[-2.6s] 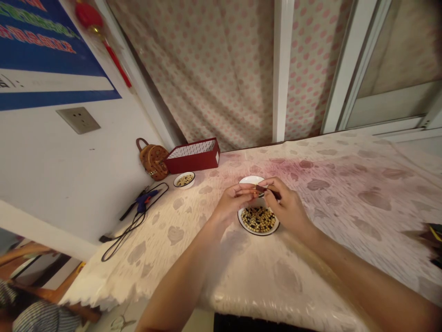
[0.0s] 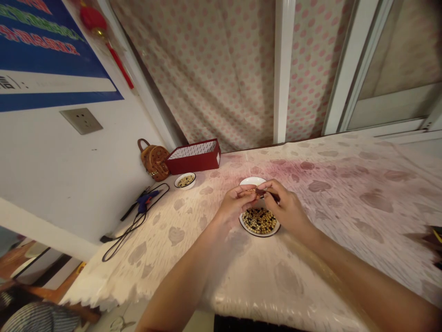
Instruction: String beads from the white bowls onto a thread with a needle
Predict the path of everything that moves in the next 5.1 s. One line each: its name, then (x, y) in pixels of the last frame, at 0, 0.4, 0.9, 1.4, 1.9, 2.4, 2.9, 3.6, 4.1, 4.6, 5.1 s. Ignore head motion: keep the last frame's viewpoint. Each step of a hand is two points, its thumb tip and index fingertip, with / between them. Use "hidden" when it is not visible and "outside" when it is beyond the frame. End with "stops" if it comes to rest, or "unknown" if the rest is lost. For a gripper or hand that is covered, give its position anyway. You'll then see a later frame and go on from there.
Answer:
dark red-handled needle tool: (267, 194) (273, 190) (274, 189) (274, 189) (268, 194) (266, 195) (267, 194) (274, 187) (274, 188) (270, 191) (267, 193)
left hand: (258, 195)/(255, 189) (252, 189)/(252, 183) (261, 220)/(268, 212) (261, 209)/(265, 201) (262, 198)/(257, 188) (263, 199)/(257, 189) (261, 198)/(256, 188) (257, 201)/(260, 194) (260, 216)/(266, 215) (258, 194)/(255, 190) (259, 197)/(256, 189)
right hand: (267, 195)/(261, 191) (272, 190)/(267, 187) (273, 189)/(268, 185) (272, 190)/(266, 185) (266, 195)/(260, 191) (264, 195)/(259, 192) (266, 194)/(260, 192) (273, 188)/(268, 184) (273, 189)/(268, 184) (268, 191)/(264, 187) (265, 194)/(260, 190)

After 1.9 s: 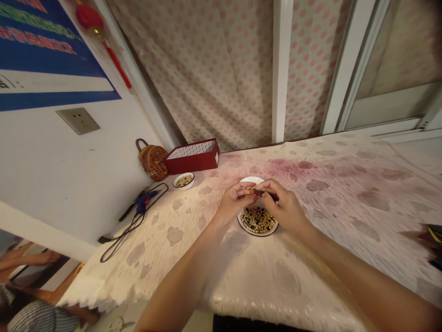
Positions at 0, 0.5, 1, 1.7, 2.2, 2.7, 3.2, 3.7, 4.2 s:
dark red-handled needle tool: (266, 194) (264, 194) (265, 194) (272, 187) (272, 188) (268, 190) (265, 193) (269, 191) (274, 187)
left hand: (260, 198)/(255, 187) (261, 199)/(256, 188) (259, 197)/(254, 187) (255, 200)/(258, 194) (259, 215)/(264, 215) (256, 194)/(253, 189) (257, 196)/(255, 189) (252, 190)/(248, 184) (264, 207)/(267, 206)
right hand: (264, 194)/(258, 191) (263, 195)/(257, 192) (264, 194)/(258, 191) (271, 188)/(266, 184) (271, 188)/(266, 184) (266, 191)/(262, 187) (264, 194)/(258, 190) (266, 191)/(261, 188) (274, 187)/(268, 183)

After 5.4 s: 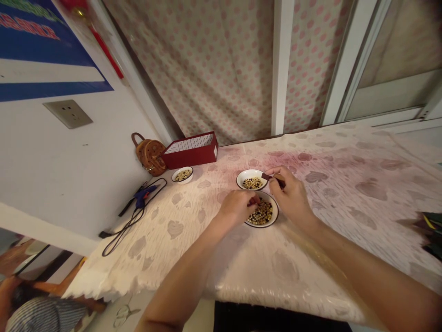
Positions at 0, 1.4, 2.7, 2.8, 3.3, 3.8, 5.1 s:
dark red-handled needle tool: (273, 179) (266, 185) (271, 182) (271, 182) (271, 182) (271, 183) (266, 185)
left hand: (255, 206)/(259, 206) (259, 191)/(256, 182) (253, 192)/(256, 188) (260, 201)/(260, 196) (256, 205)/(266, 202) (258, 192)/(259, 188) (255, 186)/(251, 180)
right hand: (273, 180)/(268, 177) (265, 186)/(259, 182) (269, 182)/(265, 178) (270, 182)/(265, 178) (270, 182)/(265, 178) (269, 182)/(264, 179) (265, 185)/(260, 182)

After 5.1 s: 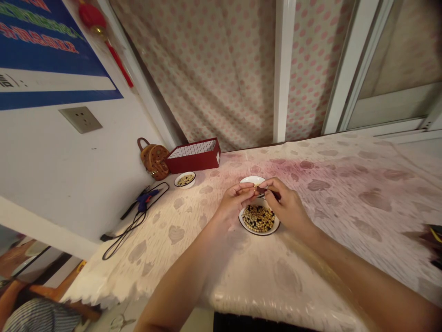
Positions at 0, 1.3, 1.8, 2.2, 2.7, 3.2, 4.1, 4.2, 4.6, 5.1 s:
left hand: (257, 192)/(253, 186) (256, 211)/(265, 210) (260, 200)/(259, 194) (259, 194)/(257, 190) (258, 194)/(255, 188) (255, 192)/(254, 185) (255, 192)/(254, 185) (256, 193)/(254, 185) (259, 194)/(256, 187) (255, 187)/(251, 183)

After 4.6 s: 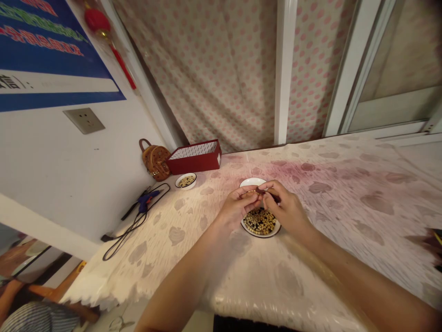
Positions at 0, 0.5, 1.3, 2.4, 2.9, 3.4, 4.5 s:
left hand: (260, 196)/(257, 189) (256, 189)/(252, 185) (262, 219)/(269, 215) (258, 195)/(254, 189) (260, 197)/(257, 191) (260, 198)/(257, 190) (265, 220)/(271, 212)

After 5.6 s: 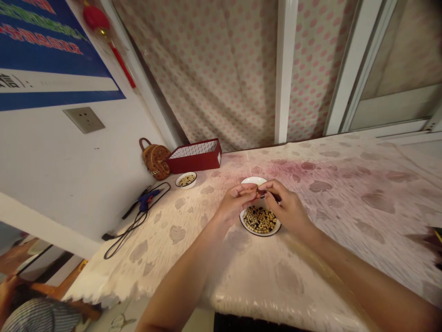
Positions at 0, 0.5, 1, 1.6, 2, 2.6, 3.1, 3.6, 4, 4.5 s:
left hand: (259, 194)/(256, 188) (256, 192)/(252, 185) (255, 197)/(260, 193) (255, 213)/(263, 211) (261, 196)/(258, 188) (261, 197)/(258, 186) (254, 189)/(251, 180) (257, 216)/(258, 203) (254, 216)/(260, 211) (259, 206)/(262, 196)

